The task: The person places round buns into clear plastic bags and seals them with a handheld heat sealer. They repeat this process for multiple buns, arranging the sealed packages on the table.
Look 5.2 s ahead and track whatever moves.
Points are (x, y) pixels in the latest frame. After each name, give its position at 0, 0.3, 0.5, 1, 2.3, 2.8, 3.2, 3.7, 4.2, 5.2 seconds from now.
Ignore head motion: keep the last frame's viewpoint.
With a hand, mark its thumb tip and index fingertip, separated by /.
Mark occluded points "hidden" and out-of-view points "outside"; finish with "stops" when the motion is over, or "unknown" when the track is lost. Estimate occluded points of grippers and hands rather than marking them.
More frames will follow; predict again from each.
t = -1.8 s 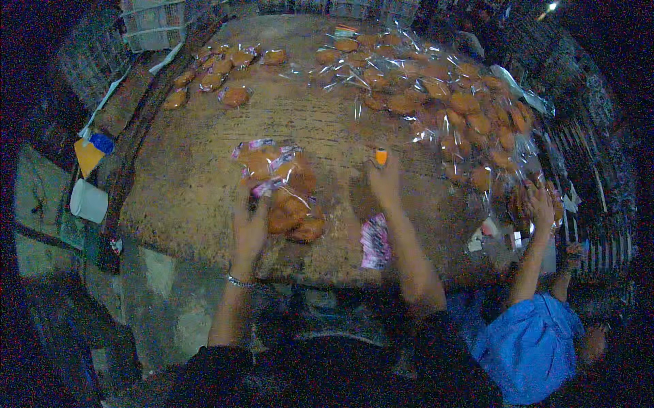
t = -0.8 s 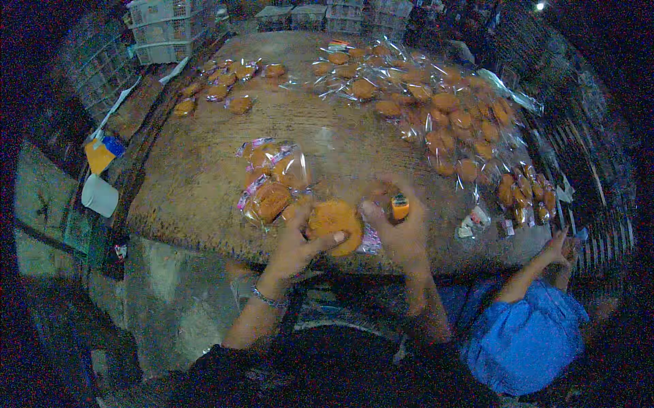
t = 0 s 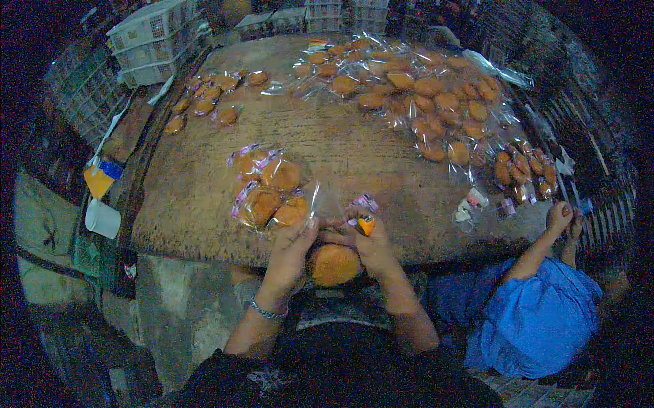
orange handheld sealer: (366, 224) (367, 275) (372, 266) (388, 236) (358, 237) (379, 204) (363, 228) (368, 206) (419, 148) (402, 160)
bun in clear bag: (334, 263) (328, 275) (330, 279) (337, 258) (339, 254) (335, 236) (337, 249) (339, 232) (254, 163) (252, 154)
small pink label: hidden hidden hidden hidden hidden hidden (334, 225) (339, 220) (242, 150) (233, 155)
left hand: (316, 220)/(337, 229) (324, 236)/(319, 227) (331, 246)/(324, 254) (335, 251)/(330, 230) (335, 233)/(332, 233) (332, 219)/(331, 218) (329, 225)/(331, 222) (339, 226)/(334, 218) (262, 161)/(256, 154) (326, 224)/(321, 208)
right hand: (342, 220)/(343, 224) (337, 260)/(345, 247) (338, 257)/(342, 255) (349, 234)/(355, 222) (343, 232)/(347, 232) (368, 200)/(374, 197) (338, 226)/(342, 222) (352, 195)/(361, 196) (412, 145)/(427, 140) (391, 157)/(398, 151)

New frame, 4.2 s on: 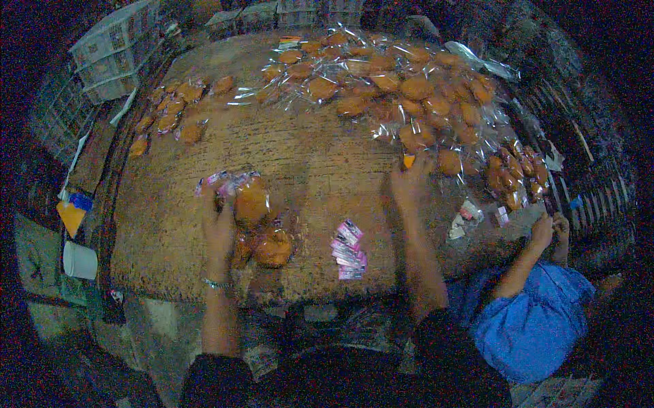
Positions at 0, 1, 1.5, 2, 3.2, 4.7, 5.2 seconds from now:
orange handheld sealer: (409, 161) (392, 180) (361, 257) (376, 271) (389, 317) (357, 222) (362, 219)
bun in clear bag: (223, 198) (219, 184) stops
bun in clear bag: hidden (326, 204) (327, 253) (333, 295) (334, 328) (326, 261) (328, 269)
left hand: (232, 195)/(225, 185) (311, 260)/(304, 243) (342, 279)/(325, 246) (319, 287)/(323, 284) (329, 323)/(326, 308) (314, 245)/(310, 238) (317, 257)/(315, 252)
right hand: (400, 158)/(418, 151) (379, 177)/(387, 170) (338, 246)/(345, 224) (351, 265)/(352, 270) (345, 315)/(355, 312) (350, 223)/(359, 216) (352, 220)/(365, 217)

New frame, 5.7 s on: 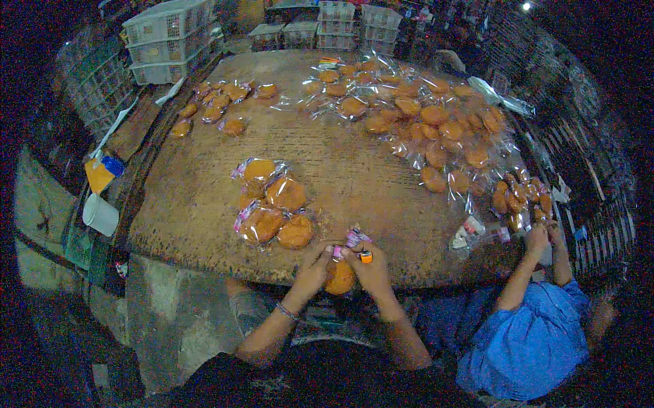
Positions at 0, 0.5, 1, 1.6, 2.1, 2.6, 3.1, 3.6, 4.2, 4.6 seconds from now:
orange handheld sealer: (366, 257) (381, 243) (402, 195) (443, 118) (450, 141) (399, 218) (368, 255) (361, 257) (371, 281) (383, 262)
bun in clear bag: (339, 275) (346, 265) (312, 231) (265, 112) stops
bun in clear bag: hidden hidden hidden hidden (386, 169) (325, 287) (333, 273) (334, 288) (333, 295) (329, 282)
small pink label: (338, 253) (347, 252) (292, 206) hidden hidden hidden hidden hidden hidden hidden
left hand: (335, 251)/(336, 243) (347, 257)/(342, 250) (294, 208)/(291, 201) (268, 226)/(264, 220) (338, 244)/(329, 217) (324, 291)/(332, 259) (330, 254)/(333, 243) (326, 251)/(342, 253) (340, 263)/(344, 263) (338, 267)/(338, 253)
right hand: (347, 252)/(351, 254) (377, 229)/(367, 237) (387, 188)/(386, 191) (459, 146)/(469, 144) (429, 151)/(426, 148) (406, 188)/(383, 185) (350, 248)/(354, 250) (348, 255)/(345, 250) (347, 273)/(352, 257) (351, 261)/(358, 256)

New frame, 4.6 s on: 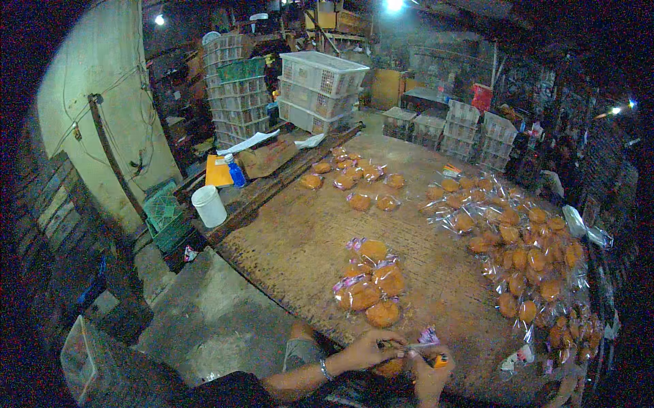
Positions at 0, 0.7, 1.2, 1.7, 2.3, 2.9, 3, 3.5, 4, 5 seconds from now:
orange handheld sealer: (439, 361) (429, 358) (430, 356) (424, 342) (431, 341) (419, 359) (419, 359) (443, 352) (467, 320) (460, 349)
bun in clear bag: (388, 364) (404, 356) (379, 370) (378, 370) (377, 364) (384, 369) (384, 371) (394, 368) (387, 340) (419, 235)
small pink label: hidden hidden hidden hidden hidden (395, 348) (395, 348) (406, 356) (389, 310) hidden
left hand: (402, 354)/(406, 344) (406, 346)/(405, 342) (384, 354)/(382, 350) (386, 354)/(386, 349) (384, 349)/(385, 346) (394, 349)/(396, 344) (394, 352)/(396, 347) (400, 356)/(400, 347) (392, 311)/(391, 303) (406, 346)/(401, 320)
right hand: (414, 353)/(422, 351) (418, 345)/(419, 341) (418, 348)/(425, 344) (417, 343)/(426, 342) (424, 336)/(433, 337) (400, 351)/(405, 354) (399, 351)/(405, 353) (447, 342)/(434, 346) (458, 309)/(454, 312) (439, 337)/(453, 325)

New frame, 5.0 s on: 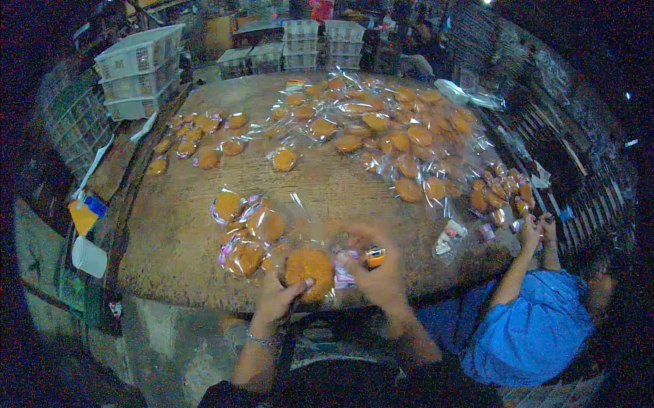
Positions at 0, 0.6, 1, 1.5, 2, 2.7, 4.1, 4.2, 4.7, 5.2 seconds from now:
orange handheld sealer: (375, 257) (377, 254) (375, 256) (355, 265) (340, 266) (348, 285) (339, 286) (338, 280) (351, 252) (346, 272)
bun in clear bag: (309, 273) (329, 268) (326, 277) (308, 284) (315, 298) (318, 313) (315, 302) (316, 300) (316, 304) (321, 303)
left hand: (316, 278)/(299, 254) (340, 298)/(315, 253) (316, 269)/(302, 247) (323, 278)/(311, 260) (299, 263)/(312, 265) (319, 279)/(322, 286) (315, 283)/(311, 279) (315, 284)/(312, 279) (311, 285)/(308, 283) (314, 284)/(314, 282)
right hand: (344, 254)/(353, 236) (358, 242)/(354, 244) (347, 248)/(350, 248) (335, 257)/(338, 260) (327, 262)/(329, 266) (326, 278)/(321, 274) (321, 283)/(324, 275) (320, 279)/(322, 272) (345, 255)/(348, 246) (328, 273)/(332, 268)

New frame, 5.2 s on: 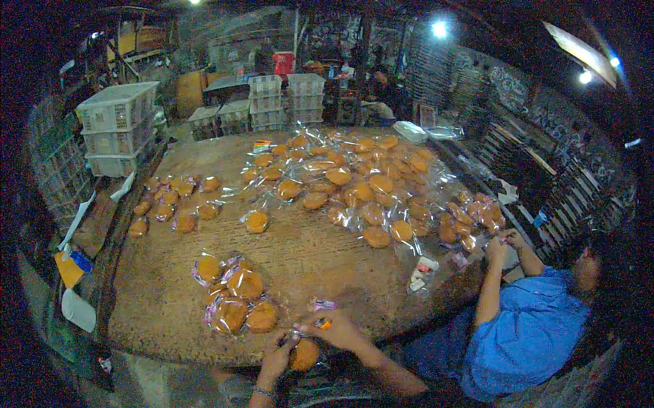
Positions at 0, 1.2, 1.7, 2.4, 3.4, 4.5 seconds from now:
orange handheld sealer: (324, 324) (327, 332) (331, 319) (350, 299) (386, 236) (345, 326)
bun in clear bag: (304, 354) (306, 357) (311, 348) (289, 339) (160, 246) (160, 246)
bun in clear bag: (376, 237) (376, 237) (376, 237) (376, 237) (366, 265) (318, 349)
small pink label: (296, 331) (303, 337) (312, 336) (275, 318) hidden hidden
left hand: (295, 338)/(296, 336) (302, 340)/(301, 337) (313, 341)/(307, 339) (272, 325)/(266, 317) (280, 340)/(275, 336) (303, 341)/(306, 337)
right hand: (307, 326)/(310, 322) (309, 339)/(314, 338) (322, 315)/(319, 325) (332, 300)/(338, 295) (380, 235)/(386, 226) (327, 322)/(331, 326)

